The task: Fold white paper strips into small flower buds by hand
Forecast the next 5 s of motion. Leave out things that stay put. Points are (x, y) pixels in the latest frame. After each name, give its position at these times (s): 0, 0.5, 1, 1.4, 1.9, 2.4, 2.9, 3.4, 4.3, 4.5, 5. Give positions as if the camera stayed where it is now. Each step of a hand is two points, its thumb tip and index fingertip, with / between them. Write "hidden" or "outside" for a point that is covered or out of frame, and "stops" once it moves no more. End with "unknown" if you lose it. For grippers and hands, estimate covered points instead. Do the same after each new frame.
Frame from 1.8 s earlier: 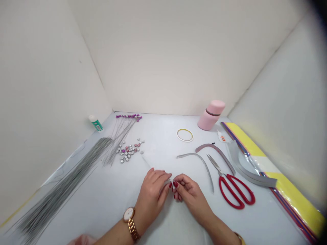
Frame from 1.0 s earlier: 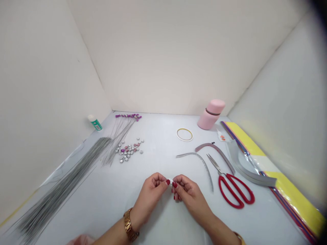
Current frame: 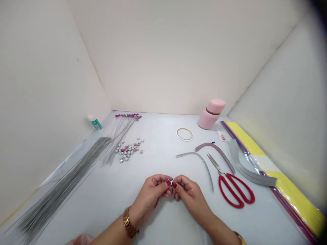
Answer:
left hand: (171, 182)/(173, 182) (170, 179)/(169, 186) (170, 182)/(170, 186) (169, 179)/(168, 188) (171, 184)/(169, 188) (171, 181)/(170, 188) (169, 181)/(169, 189) (170, 185)/(171, 192) stops
right hand: (174, 183)/(173, 190) (174, 182)/(174, 188) (174, 182)/(175, 188) (173, 183)/(174, 189) (174, 182)/(175, 189) (173, 183)/(174, 190) (173, 185)/(171, 184) (173, 184)/(173, 187) (174, 184)/(170, 183) (174, 183)/(170, 183) (173, 185)/(173, 186)

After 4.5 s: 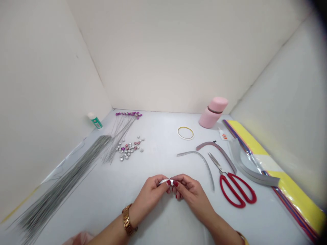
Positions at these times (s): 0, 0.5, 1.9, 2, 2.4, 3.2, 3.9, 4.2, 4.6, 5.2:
left hand: (172, 181)/(171, 191) (171, 182)/(171, 192) (169, 181)/(172, 191) (169, 181)/(172, 191) (171, 183)/(173, 191) (171, 182)/(172, 186) (172, 183)/(174, 184) (172, 184)/(174, 182) (165, 181)/(171, 175) (172, 187)/(173, 183)
right hand: (175, 182)/(171, 182) (174, 184)/(173, 185) (172, 183)/(175, 185) (173, 183)/(175, 185) (172, 183)/(176, 184) (175, 183)/(175, 189) (174, 182)/(174, 189) (175, 181)/(174, 189) (177, 179)/(176, 184) (175, 181)/(175, 185)

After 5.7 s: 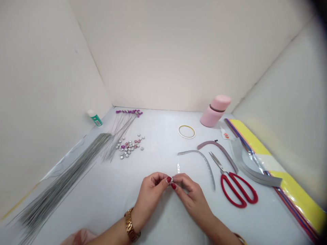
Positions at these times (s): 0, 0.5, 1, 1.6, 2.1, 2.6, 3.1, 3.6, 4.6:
white paper strip: (173, 180) (174, 190) (175, 188) (173, 189) (173, 189) (173, 189) (174, 191) (175, 186) (171, 189)
right hand: (174, 184)/(172, 185) (173, 182)/(171, 186) (175, 179)/(173, 184) (174, 182)/(172, 188) (176, 179)/(171, 181) (175, 180)/(175, 184) (172, 183)/(171, 190) (176, 179)/(171, 182) (172, 183)/(172, 192)

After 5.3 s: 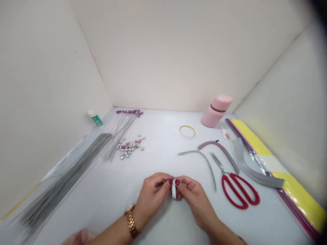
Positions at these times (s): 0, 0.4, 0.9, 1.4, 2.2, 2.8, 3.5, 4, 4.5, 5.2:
white paper strip: (174, 189) (174, 190) (172, 190) (177, 192) (177, 195) (173, 197) (173, 195) (176, 191) (175, 193) (176, 189)
left hand: (171, 181)/(176, 181) (174, 182)/(175, 184) (171, 178)/(171, 181) (171, 182)/(177, 182) (173, 179)/(175, 185) (171, 184)/(176, 184) (173, 182)/(172, 181) (172, 180)/(172, 182) (170, 178)/(170, 181) (172, 181)/(174, 178)
right hand: (177, 179)/(171, 184) (176, 180)/(173, 190) (173, 184)/(172, 191) (177, 179)/(172, 182) (173, 182)/(172, 186) (176, 180)/(171, 186) (174, 182)/(173, 185) (175, 182)/(174, 179) (172, 183)/(172, 190) (176, 179)/(172, 182)

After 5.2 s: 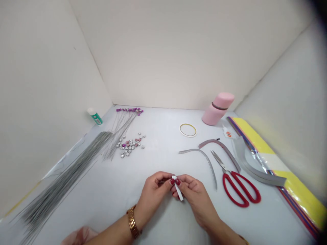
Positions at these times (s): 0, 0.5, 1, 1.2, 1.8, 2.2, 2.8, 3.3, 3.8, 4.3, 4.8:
white paper strip: (177, 187) (174, 186) (173, 186) (175, 187) (174, 187) (172, 183) (175, 179) (173, 181) (173, 183) (172, 183) (175, 181)
left hand: (173, 179)/(175, 177) (172, 177)/(172, 179) (172, 178)/(174, 180) (171, 181)/(176, 182) (173, 179)/(174, 181) (170, 180)/(172, 179) (170, 184)/(176, 182) (173, 180)/(173, 184) stops
right hand: (177, 178)/(173, 181) (174, 181)/(173, 187) (174, 183)/(174, 188) (176, 181)/(173, 186) (176, 180)/(172, 185) (173, 183)/(172, 188) (177, 183)/(174, 185) (174, 183)/(174, 187) (173, 185)/(173, 188) (175, 186)/(173, 190) (177, 183)/(173, 179)

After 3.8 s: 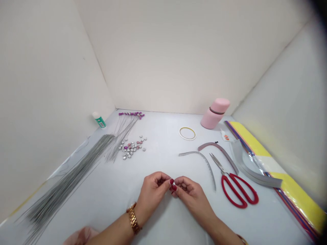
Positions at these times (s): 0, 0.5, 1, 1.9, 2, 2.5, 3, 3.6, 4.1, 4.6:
left hand: (171, 180)/(173, 184) (173, 178)/(172, 185) (174, 182)/(175, 184) (174, 182)/(172, 178) (174, 180)/(173, 177) (173, 179)/(175, 178) (173, 179)/(174, 178) (175, 179)/(175, 179) (176, 181)/(176, 181) (173, 179)/(174, 178)
right hand: (174, 184)/(174, 188) (175, 185)/(173, 189) (177, 183)/(173, 179) (176, 182)/(172, 179) (176, 181)/(173, 179) (177, 182)/(175, 180) stops

